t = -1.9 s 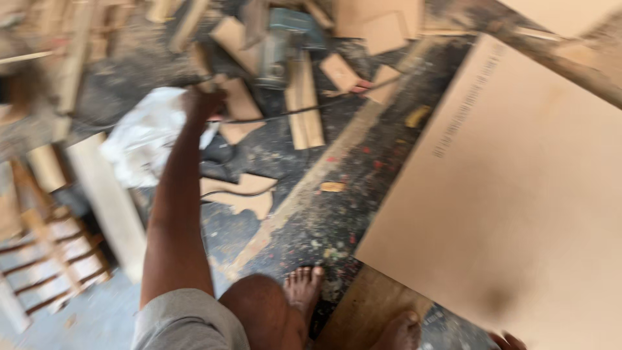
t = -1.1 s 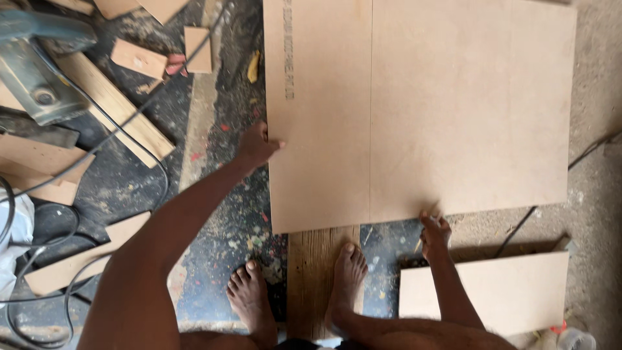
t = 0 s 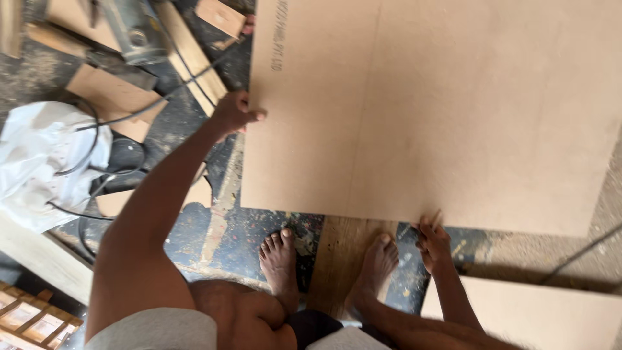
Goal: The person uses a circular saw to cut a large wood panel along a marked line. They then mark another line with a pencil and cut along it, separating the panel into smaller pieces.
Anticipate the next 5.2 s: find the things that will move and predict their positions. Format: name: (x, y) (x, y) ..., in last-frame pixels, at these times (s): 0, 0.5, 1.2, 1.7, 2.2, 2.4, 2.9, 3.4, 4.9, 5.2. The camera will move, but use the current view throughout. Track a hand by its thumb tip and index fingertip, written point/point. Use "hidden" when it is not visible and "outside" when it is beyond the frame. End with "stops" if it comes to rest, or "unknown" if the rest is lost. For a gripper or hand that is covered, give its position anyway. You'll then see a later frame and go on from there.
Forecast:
large MDF panel: (428, 97) (409, 115) (405, 117) (409, 100) stops
blue-grey circular saw: (134, 21) (134, 21) (134, 21) (134, 21) outside outside (70, 58) (165, 157) (369, 173) (364, 166)
pencil: (435, 220) (427, 217) (420, 224) (417, 224) (413, 239) (413, 248) stops
black saw power cord: (194, 83) (194, 83) (194, 83) (194, 83) (194, 83) (194, 83) (202, 153) (151, 252) (242, 227) (236, 224)
left hand: (262, 116)/(255, 101) (251, 117)/(243, 108) (238, 115)/(228, 105) (224, 93)/(207, 81) outside (142, 11)/outside (27, 50)/(10, 18) (132, 166)/(130, 144) (222, 260)/(213, 244) (222, 254)/(214, 237)
right hand: (422, 220)/(423, 224) (414, 216)/(409, 223) (403, 223)/(404, 234) (413, 230)/(409, 229) (417, 241)/(431, 232) (419, 239)/(434, 229) (444, 228)/(457, 215) (426, 239)/(416, 186) (412, 163)/(409, 157) (408, 164)/(402, 166)

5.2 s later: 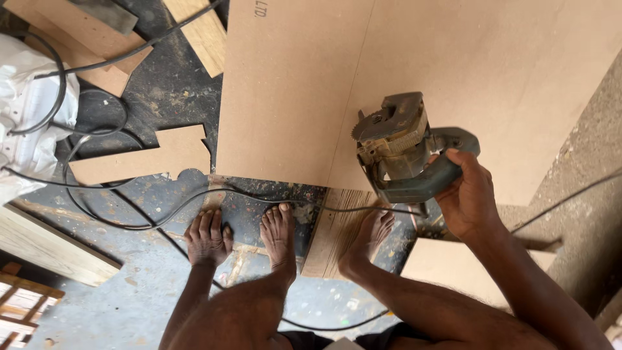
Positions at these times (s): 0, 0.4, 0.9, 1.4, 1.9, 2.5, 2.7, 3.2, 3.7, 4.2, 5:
large MDF panel: (403, 73) (403, 73) (403, 73) (403, 73) (403, 73) (403, 73) (403, 73) (403, 87) (400, 86) (402, 84) (404, 84)
blue-grey circular saw: (408, 151) (402, 155) (382, 178) (382, 188) (392, 212) (377, 225) (368, 234) (358, 239) (357, 233) (354, 230) (353, 227)
black saw power cord: (243, 195) (252, 189) (246, 189) (246, 189) (257, 196) (262, 246) (228, 216) stops
left hand: (227, 225)/(217, 209) (227, 226)/(218, 209) (225, 228)/(216, 211) (226, 234)/(216, 217) (276, 228)/(279, 212) (292, 259)/(291, 252) (276, 217)/(264, 207) (276, 192)/(268, 189) (275, 191)/(267, 181) stops
right hand: (454, 152)/(444, 153) (443, 153)/(436, 153) (411, 184)/(410, 179) (405, 189)/(405, 193) (417, 221)/(417, 224) (390, 240)/(395, 240) (371, 257)/(377, 254) (355, 261)/(361, 261) (350, 261)/(356, 260) (348, 258)/(353, 259) (347, 256)/(350, 259)

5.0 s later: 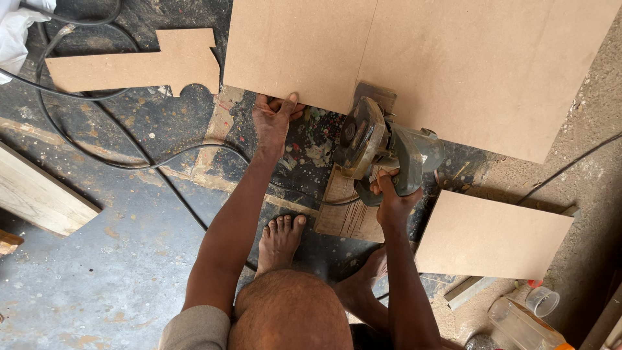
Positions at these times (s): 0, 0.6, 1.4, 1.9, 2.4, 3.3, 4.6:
blue-grey circular saw: (387, 144) (385, 143) (387, 141) (388, 137) (389, 131) (391, 124) (398, 110)
right hand: (383, 174)/(388, 175) (383, 173)/(388, 174) (384, 170)/(389, 171) (386, 168)/(391, 168) (386, 163)/(391, 163) (389, 157)/(396, 155) (394, 141)/(402, 141)

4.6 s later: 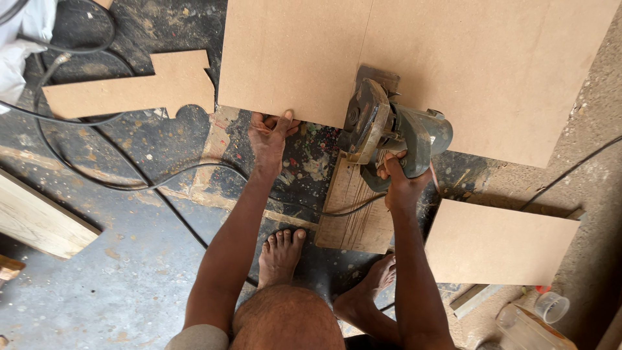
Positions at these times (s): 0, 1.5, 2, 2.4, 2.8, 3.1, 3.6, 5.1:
large MDF panel: (408, 41) (408, 39) (410, 37) (408, 31) (410, 31) (408, 29) (410, 28) (409, 18)
blue-grey circular saw: (393, 126) (396, 108) (399, 103) (398, 97) (400, 93) (400, 89) (402, 84) (404, 67)
right hand: (390, 158)/(398, 157) (395, 141)/(400, 140) (397, 135)/(403, 134) (398, 130)/(404, 130) (400, 125)/(405, 125) (401, 123)/(406, 121) (403, 116)/(408, 114) (407, 98)/(412, 95)

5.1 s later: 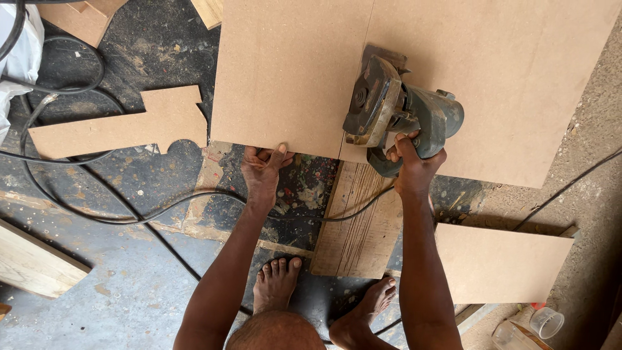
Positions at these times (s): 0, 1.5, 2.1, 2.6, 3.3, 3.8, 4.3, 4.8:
large MDF panel: (403, 58) (406, 49) (406, 46) (407, 45) (411, 39) (417, 38) (416, 35) (417, 32)
blue-grey circular saw: (398, 109) (402, 90) (403, 85) (404, 81) (409, 71) (413, 66) (413, 60) (417, 50)
right hand: (402, 139)/(407, 136) (407, 121)/(413, 118) (408, 114)/(414, 112) (410, 110)/(417, 107) (413, 102)/(419, 99) (415, 96)/(422, 93) (417, 91)/(423, 88) (419, 83)/(427, 80)

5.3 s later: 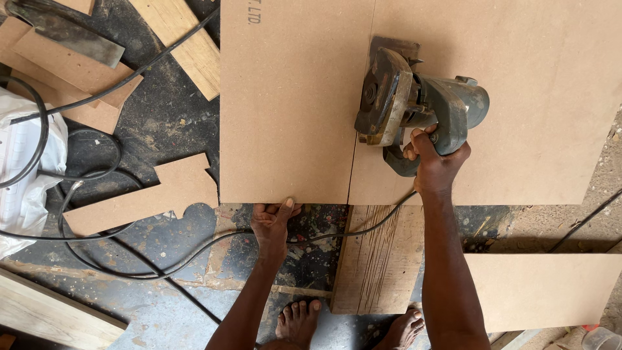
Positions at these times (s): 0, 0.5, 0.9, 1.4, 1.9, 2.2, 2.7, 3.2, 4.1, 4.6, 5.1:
large MDF panel: (416, 80) (411, 78) (412, 77) (415, 73) (420, 67) (422, 64) (422, 64) (426, 58) (426, 58) (430, 58) (432, 56)
blue-grey circular saw: (416, 100) (416, 94) (418, 89) (420, 84) (420, 78) (422, 74) (422, 68) (424, 61) (426, 54) stops
right hand: (419, 135)/(426, 132) (419, 128)/(426, 126) (420, 123)/(427, 121) (422, 118)/(429, 115) (423, 111)/(431, 108) (425, 108)/(432, 104) (425, 102)/(433, 98) (426, 97)/(434, 92) (428, 87)/(435, 80) (429, 84)/(438, 77) (429, 81)/(437, 76)

